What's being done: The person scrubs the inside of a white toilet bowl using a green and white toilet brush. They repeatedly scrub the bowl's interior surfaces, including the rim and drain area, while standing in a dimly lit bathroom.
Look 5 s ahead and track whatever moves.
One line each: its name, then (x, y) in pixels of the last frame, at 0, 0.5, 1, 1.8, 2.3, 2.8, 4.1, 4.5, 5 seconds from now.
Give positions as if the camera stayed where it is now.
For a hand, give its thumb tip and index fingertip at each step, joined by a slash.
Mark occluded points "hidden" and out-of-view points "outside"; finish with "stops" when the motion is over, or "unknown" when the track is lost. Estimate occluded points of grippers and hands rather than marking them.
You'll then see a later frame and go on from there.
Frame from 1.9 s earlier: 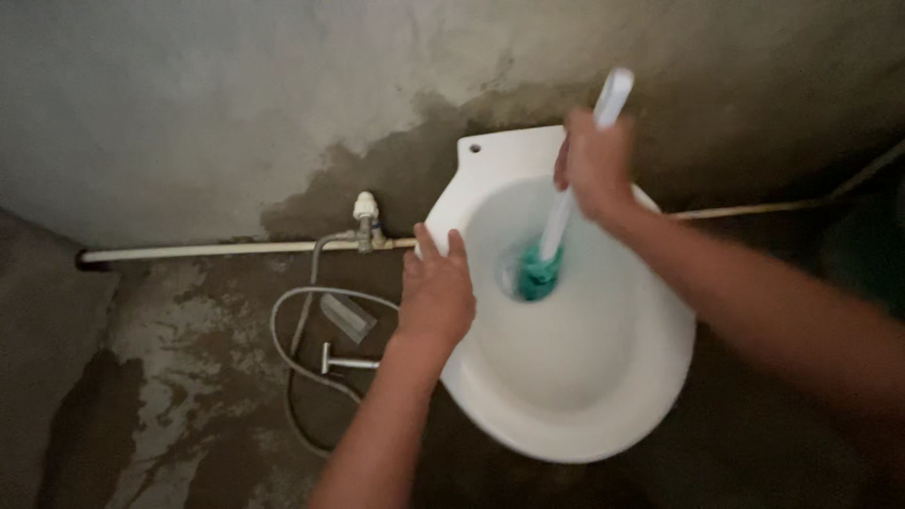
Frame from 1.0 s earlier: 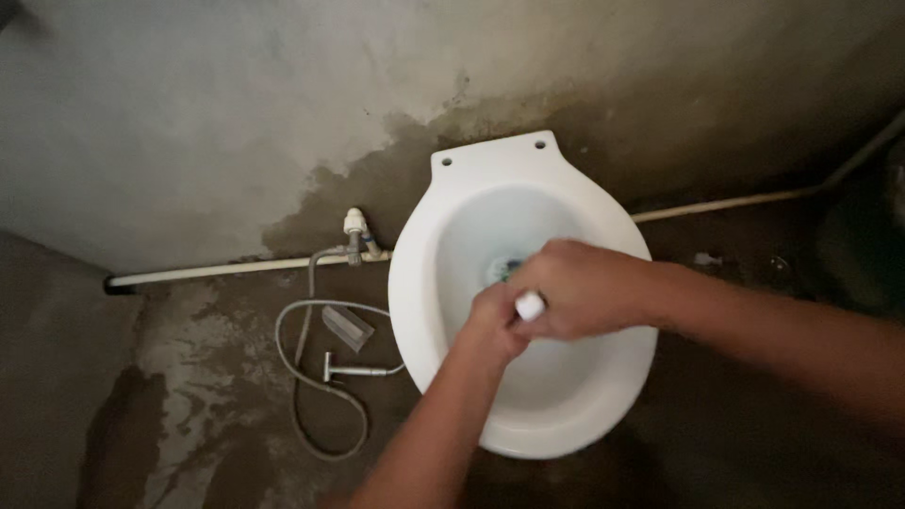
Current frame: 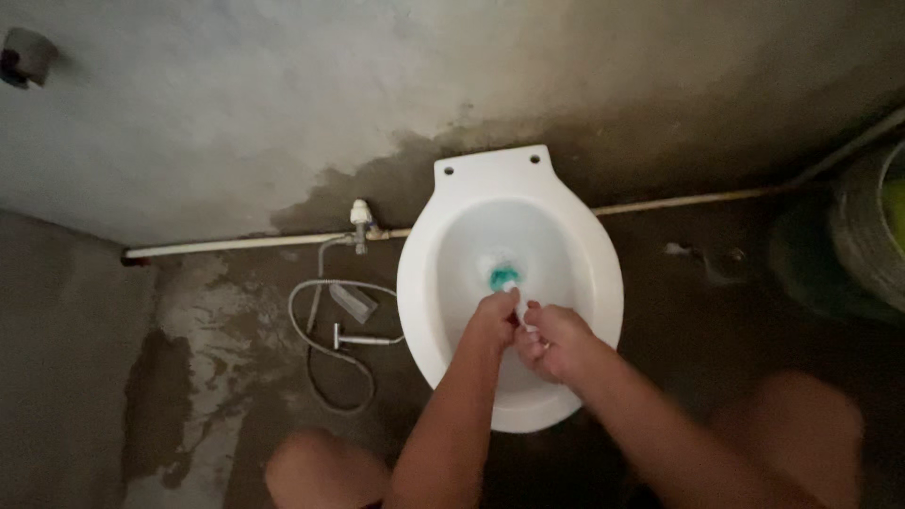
green and white toilet brush: (515, 298) (516, 292) (511, 284) (500, 291) (502, 281) (505, 270) (491, 257) (514, 263) (517, 266)
left hand: (517, 292)/(521, 300) (522, 280)/(533, 286) (530, 285)/(539, 291) (512, 288)/(520, 296) (482, 267)/(489, 263) (536, 281)/(531, 276) (531, 267)/(524, 265) (541, 285)/(535, 283) (543, 284)/(539, 283)
right hand: (528, 315)/(525, 306) (523, 303)/(521, 314) (514, 305)/(524, 316) (506, 321)/(505, 337) (490, 279)/(495, 275) (529, 303)/(523, 299) (506, 283)/(516, 289) (506, 287)/(523, 293) (513, 286)/(531, 289)

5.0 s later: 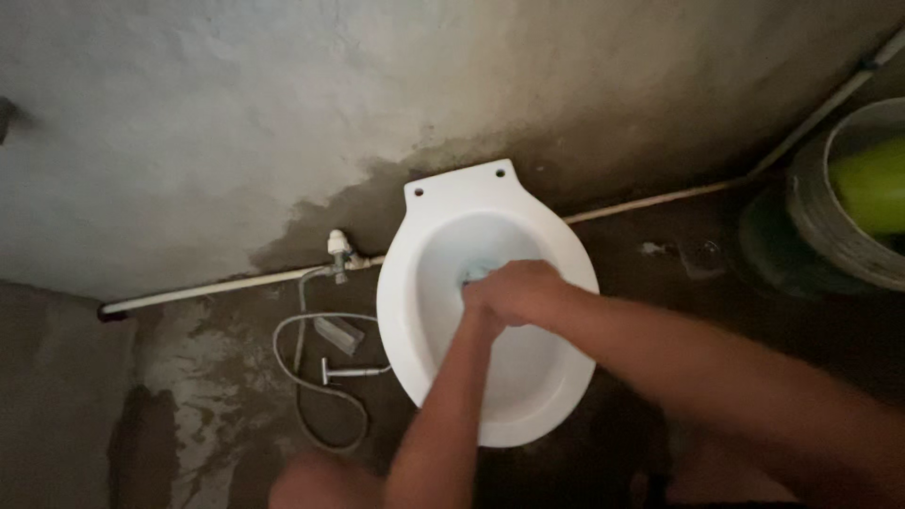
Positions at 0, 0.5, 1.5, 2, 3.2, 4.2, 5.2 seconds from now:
green and white toilet brush: (484, 280) (478, 286) (491, 304) (484, 308) (445, 311) (478, 296) (445, 322)
left hand: (513, 294)/(509, 294) (501, 288)/(500, 292) (504, 300)/(509, 311) (492, 310)/(502, 321) (413, 281)/(416, 270) (409, 278)/(409, 271) (409, 275)/(408, 270)
right hand: (479, 300)/(498, 301) (482, 303)/(495, 313) (508, 322)/(516, 332) (509, 338)/(509, 317) (454, 327)/(462, 326) (510, 330)/(505, 320) (443, 331)/(439, 341)

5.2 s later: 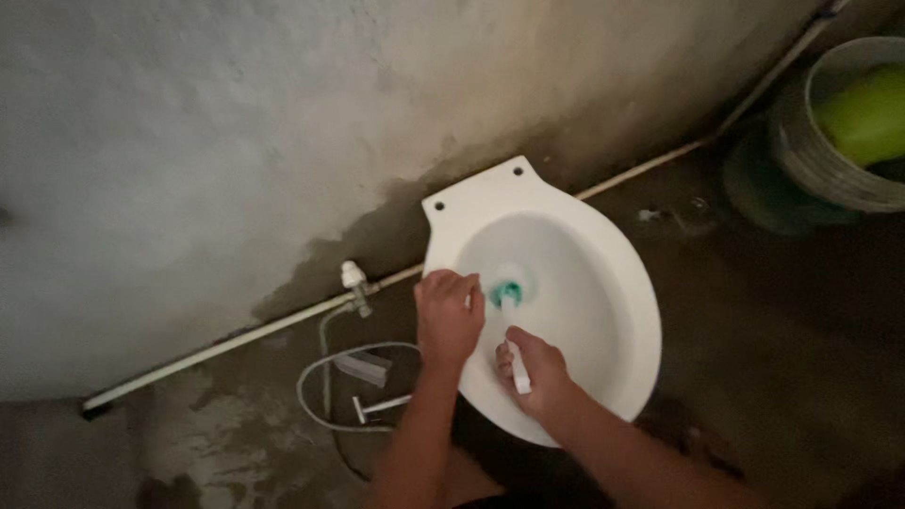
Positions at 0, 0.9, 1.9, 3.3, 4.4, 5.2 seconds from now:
green and white toilet brush: (511, 327) (525, 318) (522, 320) (527, 313) (529, 328) (521, 309)
left hand: (477, 286)/(473, 280) (476, 285)/(473, 281) (476, 289)/(474, 282) (537, 318)/(516, 331) (546, 323)/(541, 353) (539, 313)/(539, 322)
right hand: (510, 336)/(509, 347) (537, 351)/(547, 375) (525, 347)/(528, 368) (544, 334)/(532, 340) (598, 223)/(594, 212) (612, 209)/(607, 202)

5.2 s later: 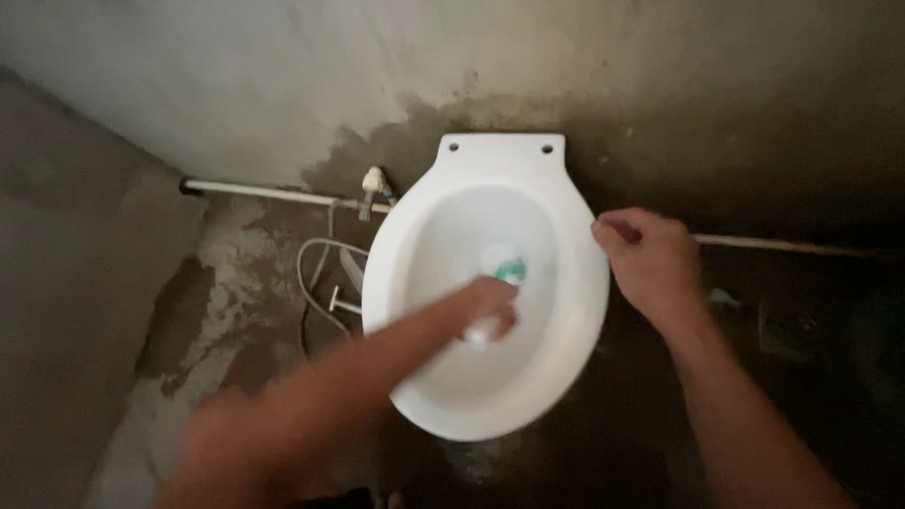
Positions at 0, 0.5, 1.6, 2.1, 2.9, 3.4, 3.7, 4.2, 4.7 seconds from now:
green and white toilet brush: (499, 291) (474, 293) (506, 296) (475, 291) (485, 298) (490, 298) (471, 301) (521, 305) (619, 297)
left hand: (512, 305)/(510, 314) (459, 323)/(475, 301) (510, 302)/(490, 323) (478, 307)/(463, 308) (476, 329)/(465, 323) (485, 327)/(473, 324) (468, 341)/(449, 338) (533, 364)/(520, 345) (515, 348)/(504, 322)
right hand: (600, 225)/(610, 218) (605, 219)/(611, 211) (599, 216)/(608, 208) (597, 220)/(607, 209) (593, 226)/(603, 214) (595, 229)/(607, 220) (598, 234)/(608, 222) (522, 358)/(523, 370) (637, 332)/(635, 336)

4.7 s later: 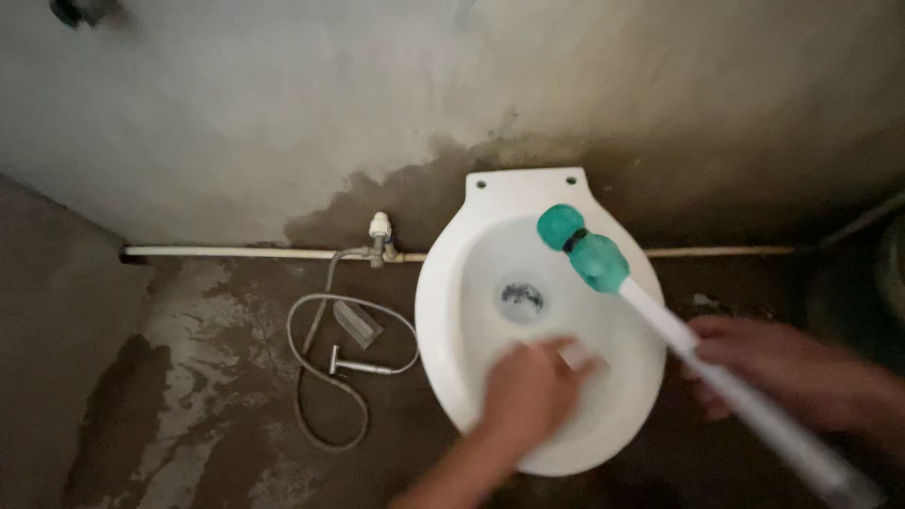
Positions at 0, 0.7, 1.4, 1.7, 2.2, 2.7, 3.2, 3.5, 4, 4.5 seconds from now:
green and white toilet brush: (658, 315) (674, 277) (578, 307) (581, 311) (577, 328) (578, 305) (577, 322) (578, 302) (566, 312) (592, 285)
left hand: (602, 367)/(574, 349) (429, 260)/(423, 257) (437, 268)/(431, 265) (439, 281)/(434, 285) (430, 275)/(426, 271) (451, 274)/(443, 267) (455, 280)/(447, 274) (459, 275)/(452, 270) (449, 269)/(443, 259) (453, 269)/(450, 263)
right hand: (685, 341)/(676, 348) (691, 276)/(720, 294) (604, 319)/(618, 320) (605, 319)/(616, 319) (581, 345)/(593, 352) (587, 339)/(597, 335) (589, 337)/(600, 340) (590, 313)/(586, 305) (583, 332)/(586, 330) (584, 305)/(559, 295)

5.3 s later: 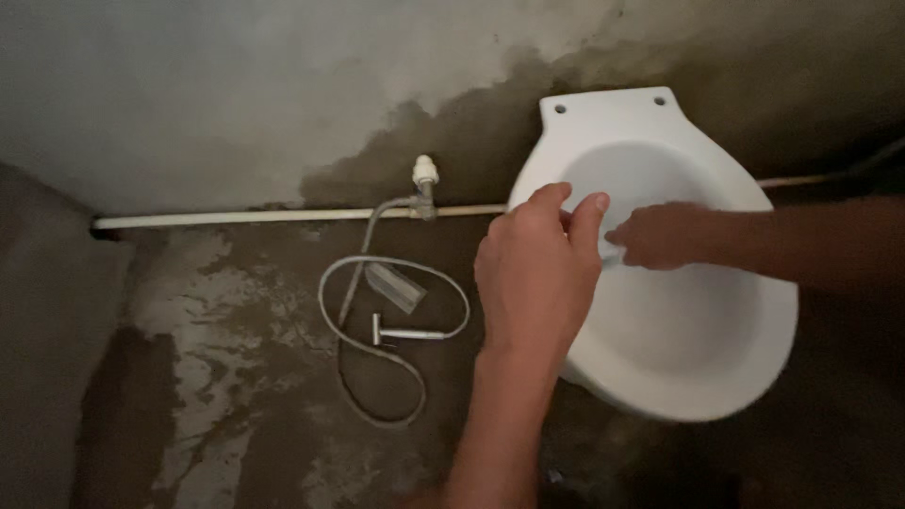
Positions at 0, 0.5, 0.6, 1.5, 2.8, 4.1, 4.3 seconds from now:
green and white toilet brush: (625, 250) (617, 253) (619, 250) (619, 256) (628, 246) (623, 280) (624, 263)
left hand: (601, 200)/(567, 193) (591, 223)/(562, 239) (586, 228)/(554, 239) (550, 252)/(543, 234) (548, 271)/(526, 250) (544, 276)/(540, 258) (556, 271)/(549, 248)
right hand: (627, 265)/(616, 249) (616, 263)/(622, 257) (623, 261)/(612, 250) (620, 262)/(631, 256) (625, 266)/(626, 255) (615, 284)/(610, 280) (626, 282)/(630, 270)

